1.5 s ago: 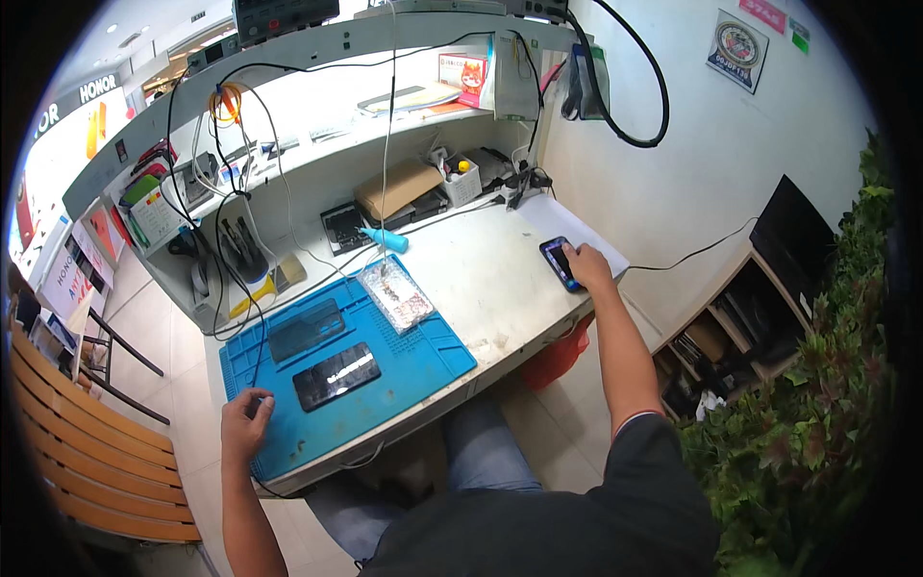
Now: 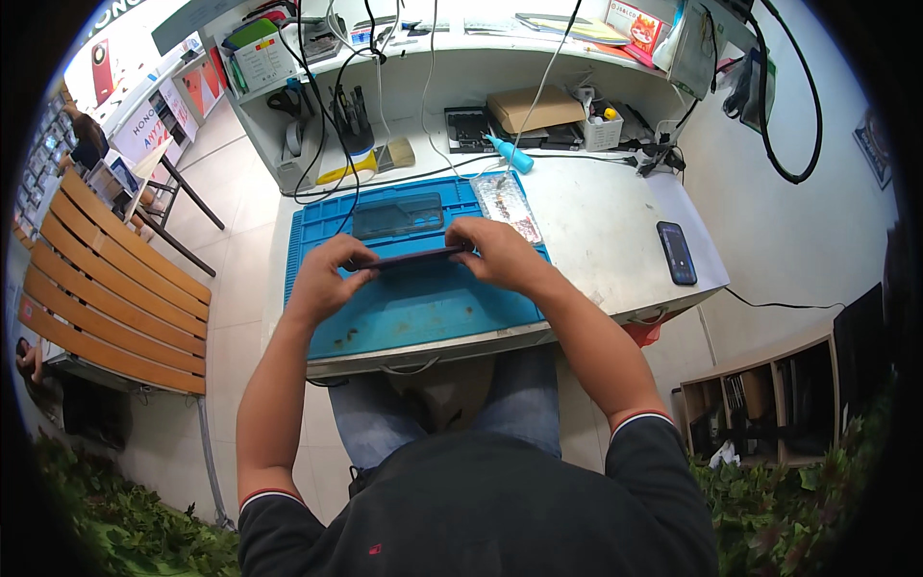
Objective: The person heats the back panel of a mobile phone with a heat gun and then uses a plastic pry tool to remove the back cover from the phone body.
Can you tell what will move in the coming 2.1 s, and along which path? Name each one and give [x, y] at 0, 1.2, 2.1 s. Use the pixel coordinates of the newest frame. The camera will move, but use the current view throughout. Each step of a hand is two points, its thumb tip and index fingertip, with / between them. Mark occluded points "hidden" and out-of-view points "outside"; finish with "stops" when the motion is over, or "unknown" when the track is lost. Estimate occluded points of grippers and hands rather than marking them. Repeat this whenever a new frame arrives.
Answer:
purple smartphone: [415, 260] [423, 288] [420, 284]
left hand: [375, 278]/[374, 260] [394, 303]/[388, 283] [387, 289]/[379, 262]
right hand: [455, 266]/[451, 245] [469, 305]/[445, 247] [445, 283]/[449, 260]

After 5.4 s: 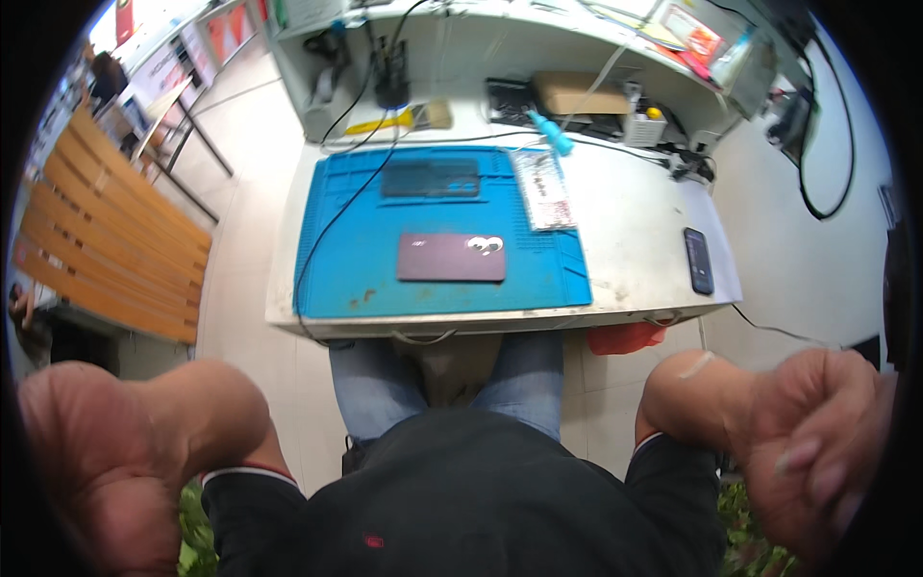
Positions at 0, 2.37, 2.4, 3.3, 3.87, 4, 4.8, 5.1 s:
black heat gun with hose: hidden [649, 80] [627, 118] [391, 163] [396, 178] [399, 164] [495, 180] [453, 209]
left hand: outside/[120, 555] [299, 233]/[304, 229] [288, 216]/[297, 212] [416, 171]/[395, 161] [427, 173]/[404, 163] [431, 170]/[408, 161] [524, 184]/[503, 172] [484, 214]/[464, 198]

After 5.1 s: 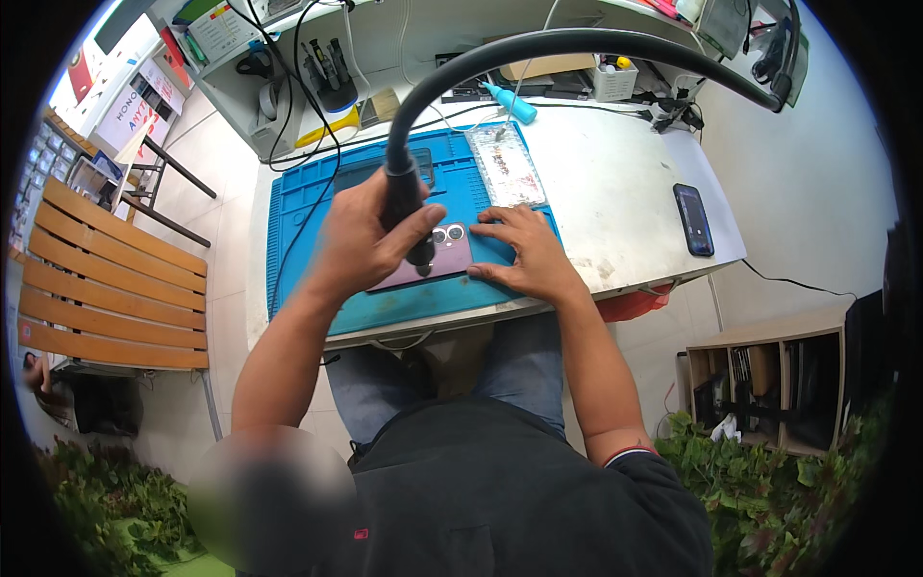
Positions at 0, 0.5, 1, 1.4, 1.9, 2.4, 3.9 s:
black heat gun with hose: [407, 212] [380, 164] [423, 209] [337, 194] [444, 177] [339, 223] [400, 163]
left hand: [440, 213]/[419, 198] [408, 160]/[390, 156] [454, 203]/[434, 191] [365, 183]/[348, 180] [477, 172]/[458, 165] [368, 211]/[350, 206] [427, 155]/[411, 152]
right hand: [474, 277]/[476, 228] [472, 285]/[481, 220] [472, 269]/[469, 224] [470, 274]/[473, 219] [469, 284]/[481, 208] [479, 260]/[471, 226] [501, 219]/[497, 214]

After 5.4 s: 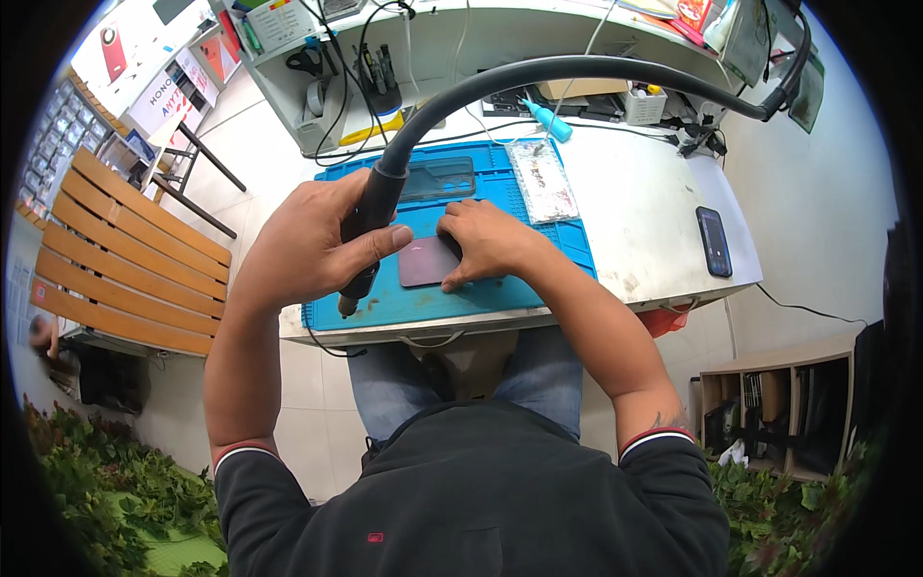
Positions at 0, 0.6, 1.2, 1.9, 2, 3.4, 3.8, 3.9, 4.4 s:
black heat gun with hose: [369, 234] [375, 209] [368, 205] [366, 193] [367, 187] hidden hidden hidden hidden
left hand: [408, 238]/[382, 217] [414, 215]/[383, 192] [408, 213]/[375, 188] [391, 210]/[360, 184] [381, 205]/[356, 178] [270, 268]/[271, 263] [252, 278]/[253, 274] [263, 266]/[264, 263] [282, 260]/[284, 255]
right hand: [450, 285]/[446, 234] [453, 286]/[446, 232] [455, 288]/[426, 235] [442, 298]/[412, 241] [438, 328]/[412, 277] unknown

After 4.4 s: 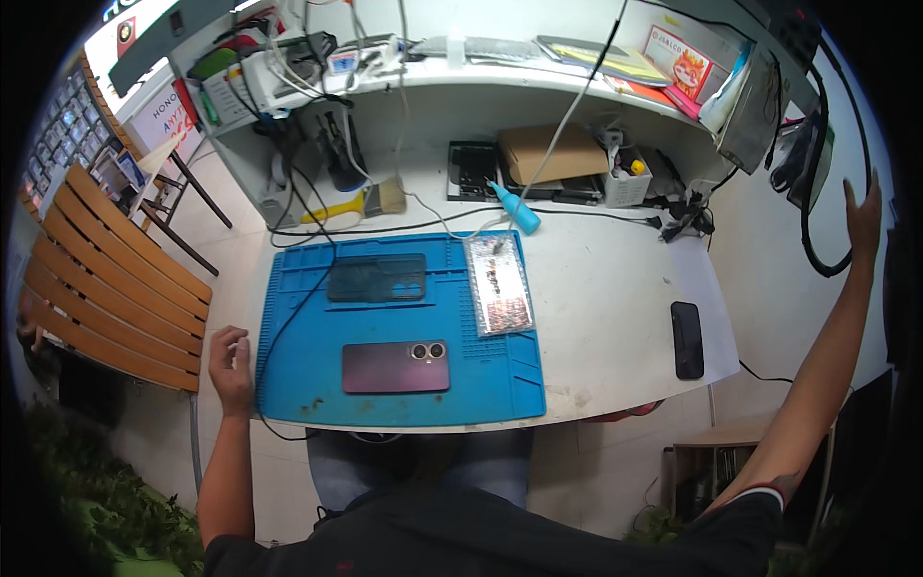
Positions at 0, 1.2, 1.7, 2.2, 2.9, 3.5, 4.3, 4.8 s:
purple smartphone: [395, 366] [395, 366] [395, 366] [395, 366] [395, 366] [395, 366] [369, 361] [372, 362]
green plastic pry card: [213, 63] [213, 63] [234, 56] [222, 63] [191, 171] [227, 322] [318, 369] [315, 388]
left hand: [237, 340]/[239, 334] [203, 93]/[190, 93] [231, 60]/[234, 43] [205, 66]/[206, 55] [165, 174]/[145, 164] [201, 305]/[197, 280] [342, 334]/[331, 332] [348, 362]/[339, 355]

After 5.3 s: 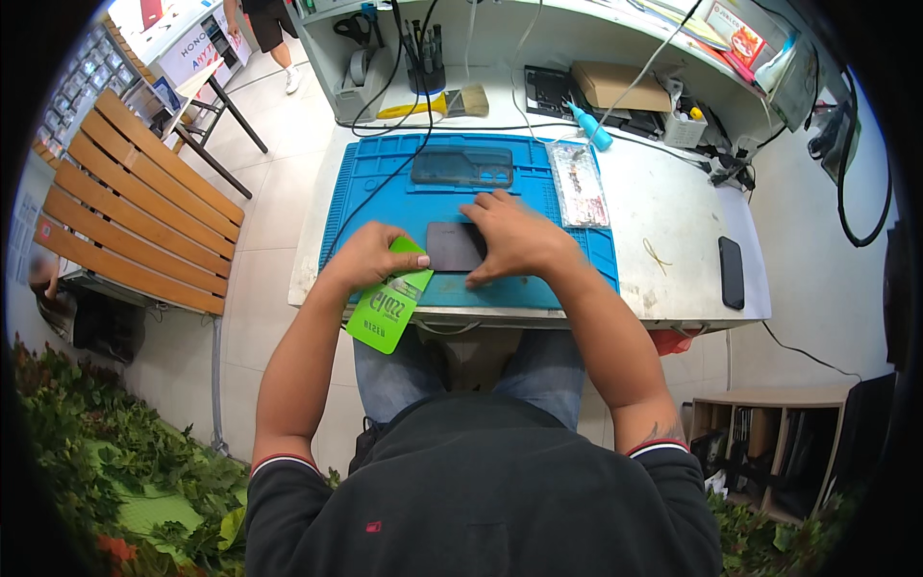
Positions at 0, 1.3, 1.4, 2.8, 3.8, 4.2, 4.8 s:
purple smartphone: [464, 247] [456, 198] [456, 192] [474, 201] [488, 187] [489, 187] [497, 187]
green plastic pry card: [389, 296] [403, 242] [401, 237] [420, 264] [436, 242] [434, 248] [440, 255]
left hand: [429, 265]/[411, 262] [429, 210]/[408, 196] [427, 199]/[410, 184] [446, 252]/[431, 239] [450, 222]/[427, 213] [449, 226]/[428, 215] [446, 233]/[425, 220]
right hand: [471, 279]/[466, 216] [445, 235]/[471, 176] [444, 222]/[471, 167] [495, 202]/[473, 167] [467, 163]/[503, 146] [481, 158]/[498, 149] [490, 165]/[502, 153]

